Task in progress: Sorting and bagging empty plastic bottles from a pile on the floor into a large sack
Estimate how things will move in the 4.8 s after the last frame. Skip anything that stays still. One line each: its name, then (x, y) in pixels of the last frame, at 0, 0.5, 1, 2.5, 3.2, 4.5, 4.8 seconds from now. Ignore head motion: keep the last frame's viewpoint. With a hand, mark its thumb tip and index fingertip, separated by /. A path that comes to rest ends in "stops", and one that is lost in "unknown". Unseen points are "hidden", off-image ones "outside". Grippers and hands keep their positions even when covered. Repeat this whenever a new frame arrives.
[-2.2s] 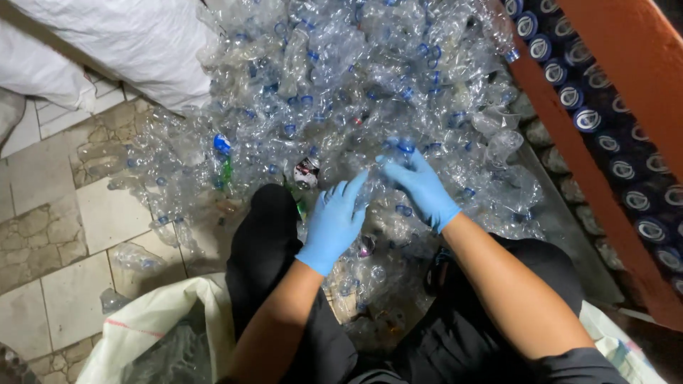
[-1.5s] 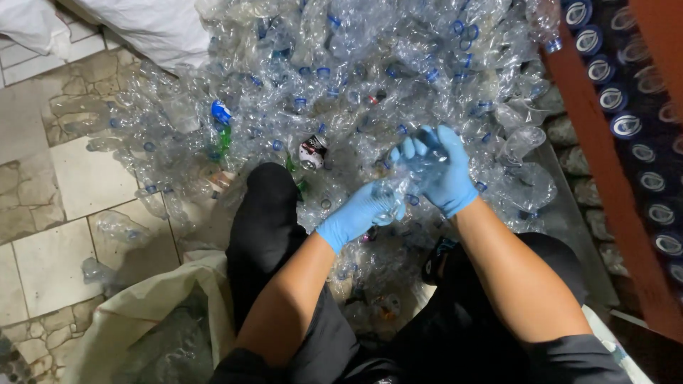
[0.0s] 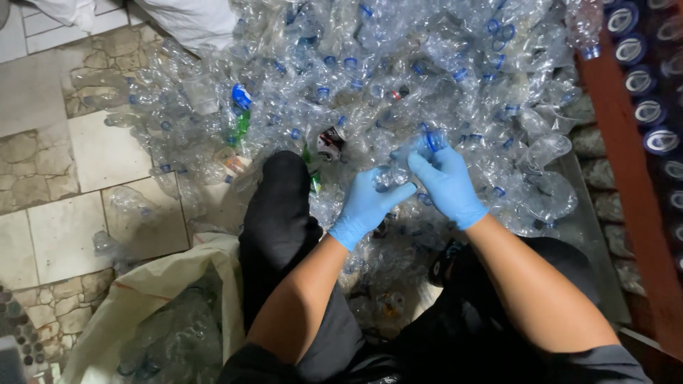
clear plastic bottle with blue neck ring: (408, 163) (429, 218) (425, 202) (391, 181) (162, 359) hidden hidden
left hand: (419, 186)/(403, 171) (402, 243)/(413, 254) (424, 233)/(427, 224) (401, 206)/(397, 215) (192, 367)/(125, 378) (371, 166)/(346, 137) (365, 154)/(348, 153)
right hand: (413, 153)/(417, 154) (466, 232)/(410, 151) (437, 206)/(423, 168) (397, 174)/(393, 146) (394, 220)/(392, 204) (431, 237)/(433, 219) (437, 235)/(444, 221)

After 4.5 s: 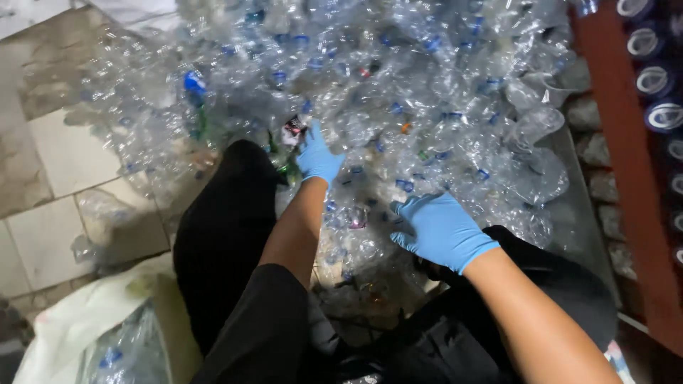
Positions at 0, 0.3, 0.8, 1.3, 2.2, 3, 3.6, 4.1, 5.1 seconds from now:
clear plastic bottle with blue neck ring: (328, 109) (325, 118) (356, 152) (338, 188) (371, 182) (353, 220) (310, 249) outside hidden
left hand: (343, 154)/(312, 124) (337, 140)/(320, 139) (364, 151)/(348, 119) (352, 192)/(336, 146) (386, 191)/(347, 144) (378, 242)/(363, 198) (328, 279)/(285, 221) outside (318, 113)/(304, 68)
right hand: (397, 236)/(401, 216) (403, 235)/(412, 218) (360, 215)/(386, 133) (348, 216)/(345, 164) (383, 184)/(371, 169) (367, 223)/(360, 179) (372, 221)/(342, 182) (338, 238)/(328, 220) (385, 242)/(392, 226)

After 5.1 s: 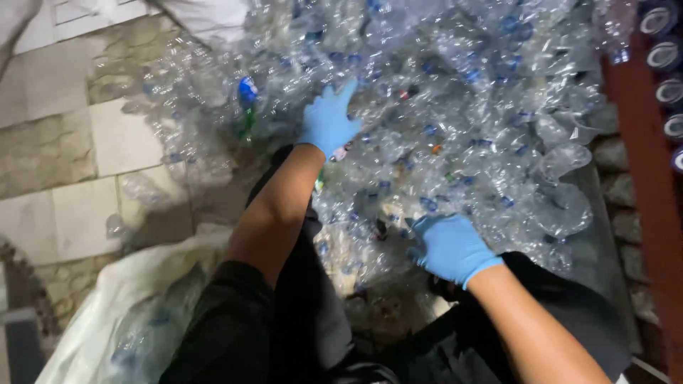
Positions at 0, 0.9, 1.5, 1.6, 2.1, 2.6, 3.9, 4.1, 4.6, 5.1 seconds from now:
clear plastic bottle with blue neck ring: hidden (348, 72) (382, 177) (378, 181) (351, 201) (362, 181) (368, 180) (359, 179) (363, 210) (369, 203)
left hand: (362, 123)/(355, 81) (337, 92)/(328, 83) (355, 150)/(379, 149) (363, 154)/(363, 158) (343, 184)/(355, 176) (361, 152)/(357, 158) (377, 154)/(373, 162) (366, 153)/(361, 162) (366, 190)/(376, 200) (386, 177)/(380, 196)
right hand: (411, 250)/(418, 236) (421, 237)/(425, 202) (411, 201)/(422, 173) (392, 204)/(406, 189) (368, 223)/(353, 243) (361, 197)/(374, 179) (362, 196)/(380, 182) (356, 194)/(374, 181) (374, 245)/(362, 204) (365, 246)/(359, 237)

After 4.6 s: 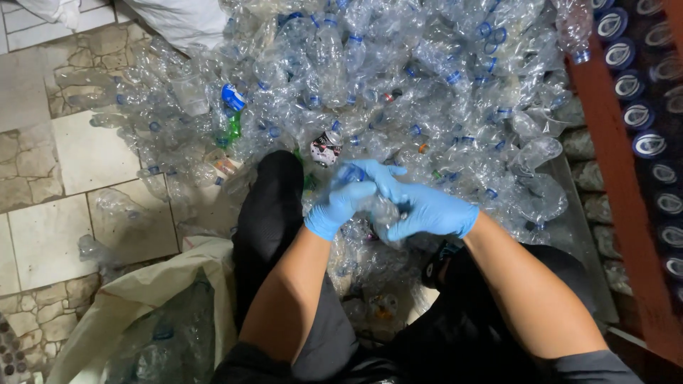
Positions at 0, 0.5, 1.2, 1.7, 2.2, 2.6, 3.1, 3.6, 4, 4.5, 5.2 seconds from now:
clear plastic bottle with blue neck ring: (371, 203) (376, 196) (361, 172) (286, 219) outside hidden hidden hidden hidden hidden hidden
left hand: (378, 181)/(385, 191) (393, 169)/(387, 188) (360, 148)/(362, 156) (305, 197)/(293, 199) (108, 381)/outside outside/(136, 371) (219, 348)/(183, 299) (218, 343)/(188, 324) (367, 253)/(365, 230) (397, 199)/(393, 178) (395, 203)/(389, 189)
right hand: (381, 237)/(367, 199) (373, 239)/(366, 231) (374, 170)/(374, 170) (348, 234)/(350, 175) (372, 218)/(355, 178) (386, 212)/(375, 185) (408, 200)/(401, 184) (400, 217)/(403, 200) (396, 237)/(402, 224) (447, 173)/(469, 176) (463, 141)/(470, 137)

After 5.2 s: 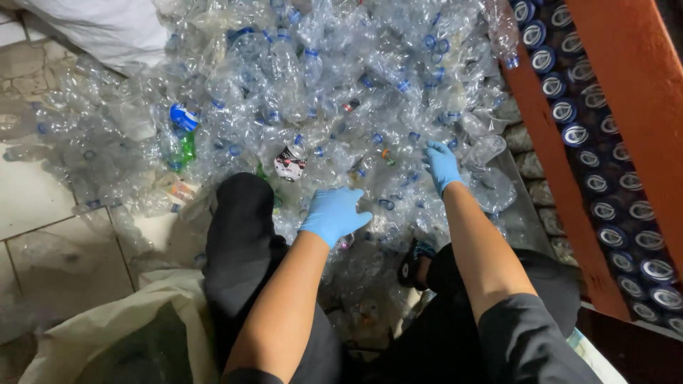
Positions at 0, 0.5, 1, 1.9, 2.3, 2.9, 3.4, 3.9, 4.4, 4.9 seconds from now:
crumpled clear plastic bottle: hidden (408, 110) (413, 134) (395, 223) (397, 228) (391, 224) (391, 229) (378, 178) (399, 222) (392, 221)
left hand: (369, 212)/(361, 199) (373, 202)/(361, 197) (374, 181)/(373, 137) (385, 233)/(385, 227) (402, 230)/(410, 239) (385, 232)/(383, 218) (387, 237)/(379, 223) (366, 177)/(360, 179) (397, 228)/(389, 240) (403, 234)/(391, 232)
right hand: (422, 147)/(426, 142) (397, 127)/(430, 94) (412, 128)/(410, 117) (405, 224)/(387, 193) (405, 205)/(404, 196) (402, 232)/(405, 221) (403, 247)/(399, 243) (402, 197)/(404, 165) (402, 194)/(400, 187) (401, 218)/(405, 204)

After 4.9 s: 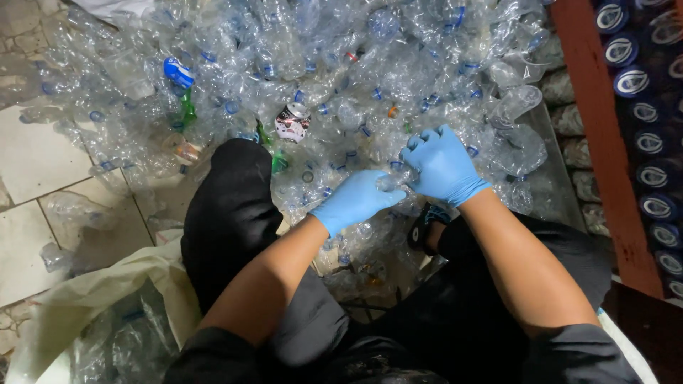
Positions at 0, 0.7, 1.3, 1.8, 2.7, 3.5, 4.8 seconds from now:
crumpled clear plastic bottle: (399, 180) (395, 192) (387, 204) (292, 258) hidden hidden hidden
tall clear plastic bottle with blue neck ring: (284, 38) (284, 38) (284, 38) (284, 38) (284, 38) (284, 38) (400, 187)
left hand: (409, 196)/(397, 192) (390, 200)/(384, 190) (390, 216)/(380, 211) (283, 302)/(255, 302) (202, 346)/(175, 330) (323, 56)/outside (416, 223)/(418, 202)
right hand: (411, 177)/(416, 161) (402, 207)/(397, 202) (395, 227)/(388, 209) (376, 181)/(354, 157) (383, 206)/(380, 188) (387, 237)/(391, 219) (411, 155)/(401, 146)

